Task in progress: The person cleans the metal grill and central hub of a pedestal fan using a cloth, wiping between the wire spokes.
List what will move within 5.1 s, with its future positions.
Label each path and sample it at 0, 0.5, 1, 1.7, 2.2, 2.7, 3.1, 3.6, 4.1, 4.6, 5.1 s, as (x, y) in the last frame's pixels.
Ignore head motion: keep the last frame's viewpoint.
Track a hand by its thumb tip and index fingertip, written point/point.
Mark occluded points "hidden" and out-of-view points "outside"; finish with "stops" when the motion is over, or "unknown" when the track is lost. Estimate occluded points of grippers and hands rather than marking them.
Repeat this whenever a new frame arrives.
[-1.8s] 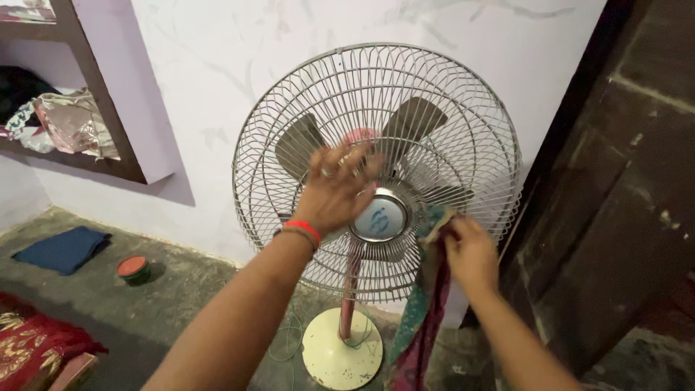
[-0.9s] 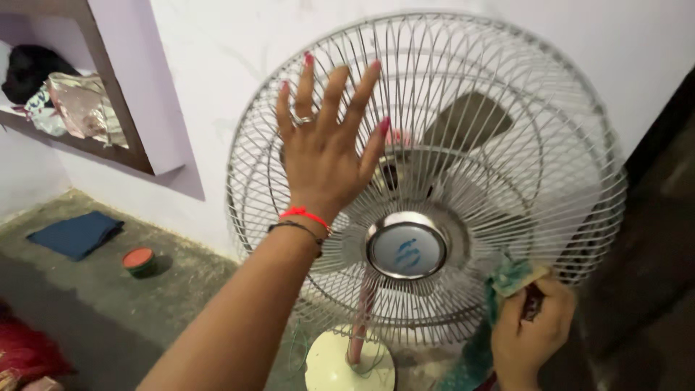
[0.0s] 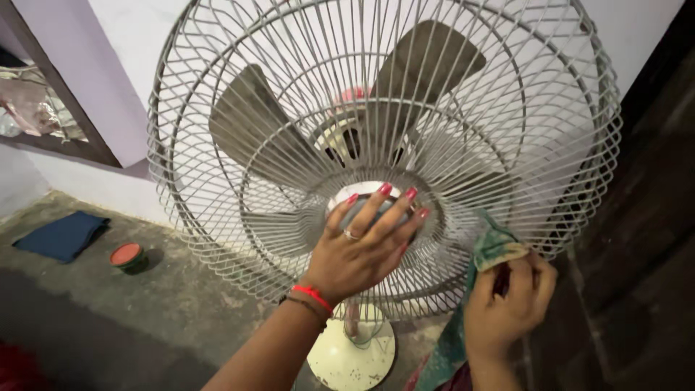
green and pink patterned cloth: (465, 304) (466, 327) (464, 317) (465, 321) (457, 325) (433, 319) (438, 312) (467, 321) (412, 296) (447, 327) (442, 330)
left hand: (405, 246)/(422, 216) (408, 241)/(422, 215) (394, 241)/(421, 213) stops
right hand: (495, 256)/(511, 249) (484, 270)/(505, 259) (490, 270)/(506, 258) (495, 274)/(508, 264) (485, 277)/(500, 266) (449, 277)/(460, 253) (453, 278)/(458, 255) (487, 282)/(497, 262) (420, 284)/(419, 262) (474, 289)/(480, 274) (469, 284)/(478, 265)

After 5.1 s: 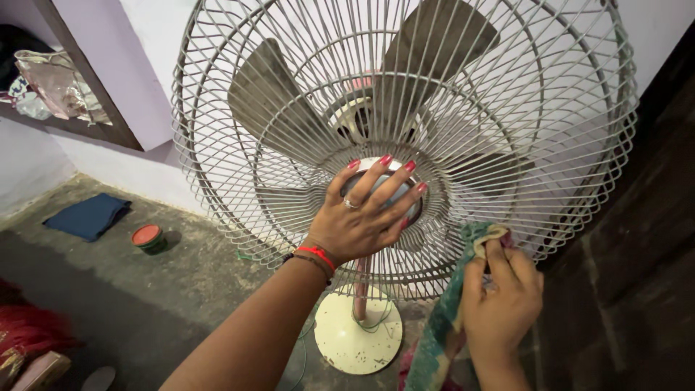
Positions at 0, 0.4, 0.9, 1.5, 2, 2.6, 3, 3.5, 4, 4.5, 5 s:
green and pink patterned cloth: (451, 302) (455, 298) (456, 298) (443, 297) (445, 300) (487, 317) (470, 307) (482, 313) (473, 318) (469, 315) (470, 309)
right hand: (479, 259)/(489, 241) (482, 256)/(493, 240) (485, 254)/(495, 237) (458, 255)/(469, 237) (457, 258)/(459, 241) (525, 267)/(534, 256) (494, 267)/(501, 248) (525, 262)/(533, 251) (489, 263)/(503, 252) (496, 268)/(502, 249) (503, 266)/(529, 239)

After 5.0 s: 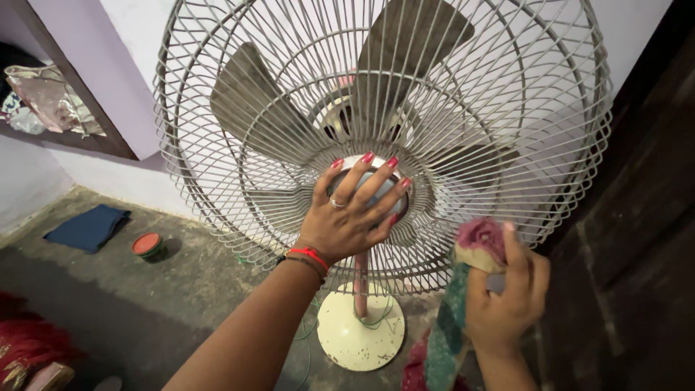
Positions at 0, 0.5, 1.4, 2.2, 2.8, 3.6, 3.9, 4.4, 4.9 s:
green and pink patterned cloth: (455, 299) (457, 303) (446, 309) (429, 319) (435, 311) (442, 309) (436, 311) (418, 312) (420, 314)
right hand: (486, 255)/(508, 228) (465, 258)/(482, 222) (465, 265)/(478, 228) (423, 253)/(437, 221) (453, 259)/(456, 253) (470, 254)/(484, 244) (461, 253)/(472, 244) (437, 242)/(445, 227) (428, 241)/(432, 230)

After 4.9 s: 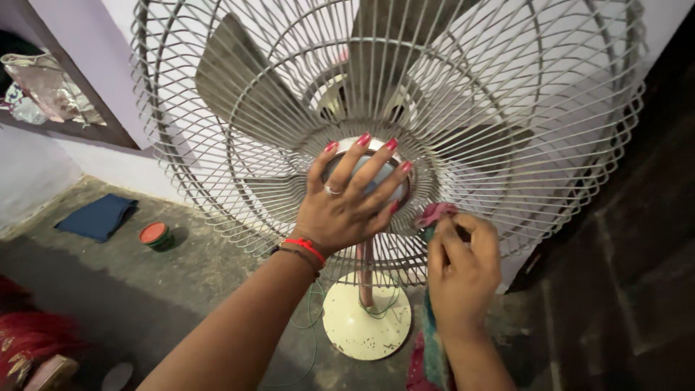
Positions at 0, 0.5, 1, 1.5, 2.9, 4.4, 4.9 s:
green and pink patterned cloth: (428, 310) (458, 305) (432, 310) (451, 303) (407, 231) (445, 300) (416, 312)
right hand: (437, 232)/(441, 220) (482, 246)/(497, 236) (437, 246)/(443, 230) (472, 246)/(482, 236) (414, 244)/(421, 228) (473, 248)/(487, 243) (433, 251)/(444, 230)

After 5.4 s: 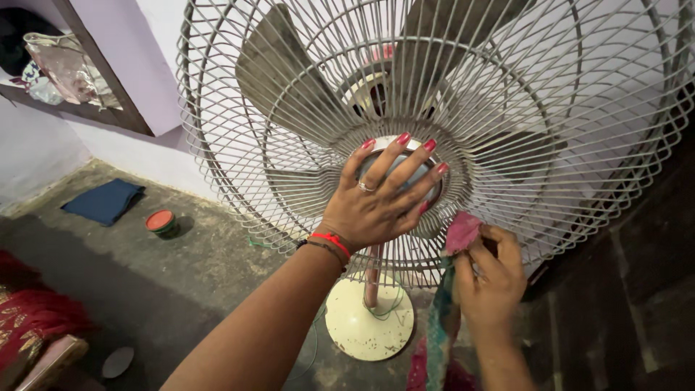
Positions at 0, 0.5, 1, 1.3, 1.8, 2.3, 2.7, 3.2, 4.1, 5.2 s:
green and pink patterned cloth: (443, 299) (447, 296) (449, 291) (445, 298) (446, 299) (456, 305) (437, 307) (437, 298) (447, 286) (457, 306)
right hand: (462, 252)/(467, 234) (460, 259)/(466, 239) (466, 253)/(470, 227) (459, 254)/(462, 235) (471, 260)/(475, 240) (488, 260)/(499, 245) (463, 257)/(475, 239) (455, 249)/(462, 235) (467, 258)/(472, 235) (481, 259)/(499, 253)

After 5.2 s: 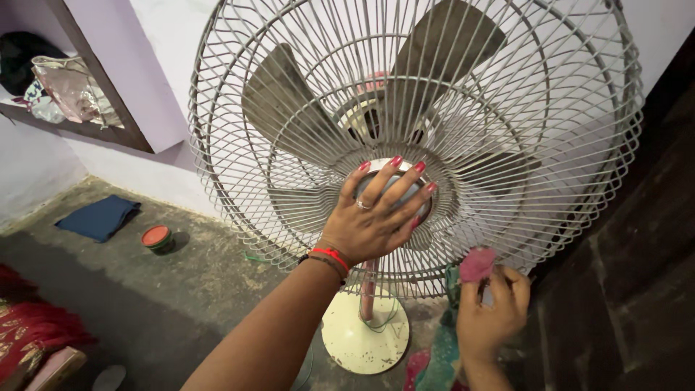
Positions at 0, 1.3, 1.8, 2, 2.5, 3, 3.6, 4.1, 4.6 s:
green and pink patterned cloth: (450, 317) (430, 323) (436, 303) (432, 308) (426, 316) (432, 320) (453, 324) (451, 321) (471, 327)
right hand: (472, 271)/(488, 266) (431, 274)/(430, 258) (451, 263)/(458, 247) (445, 268)/(447, 252) (438, 278)/(438, 260) (444, 280)/(446, 267) (485, 283)/(493, 267) (468, 280)/(476, 255) (507, 276)/(509, 264)

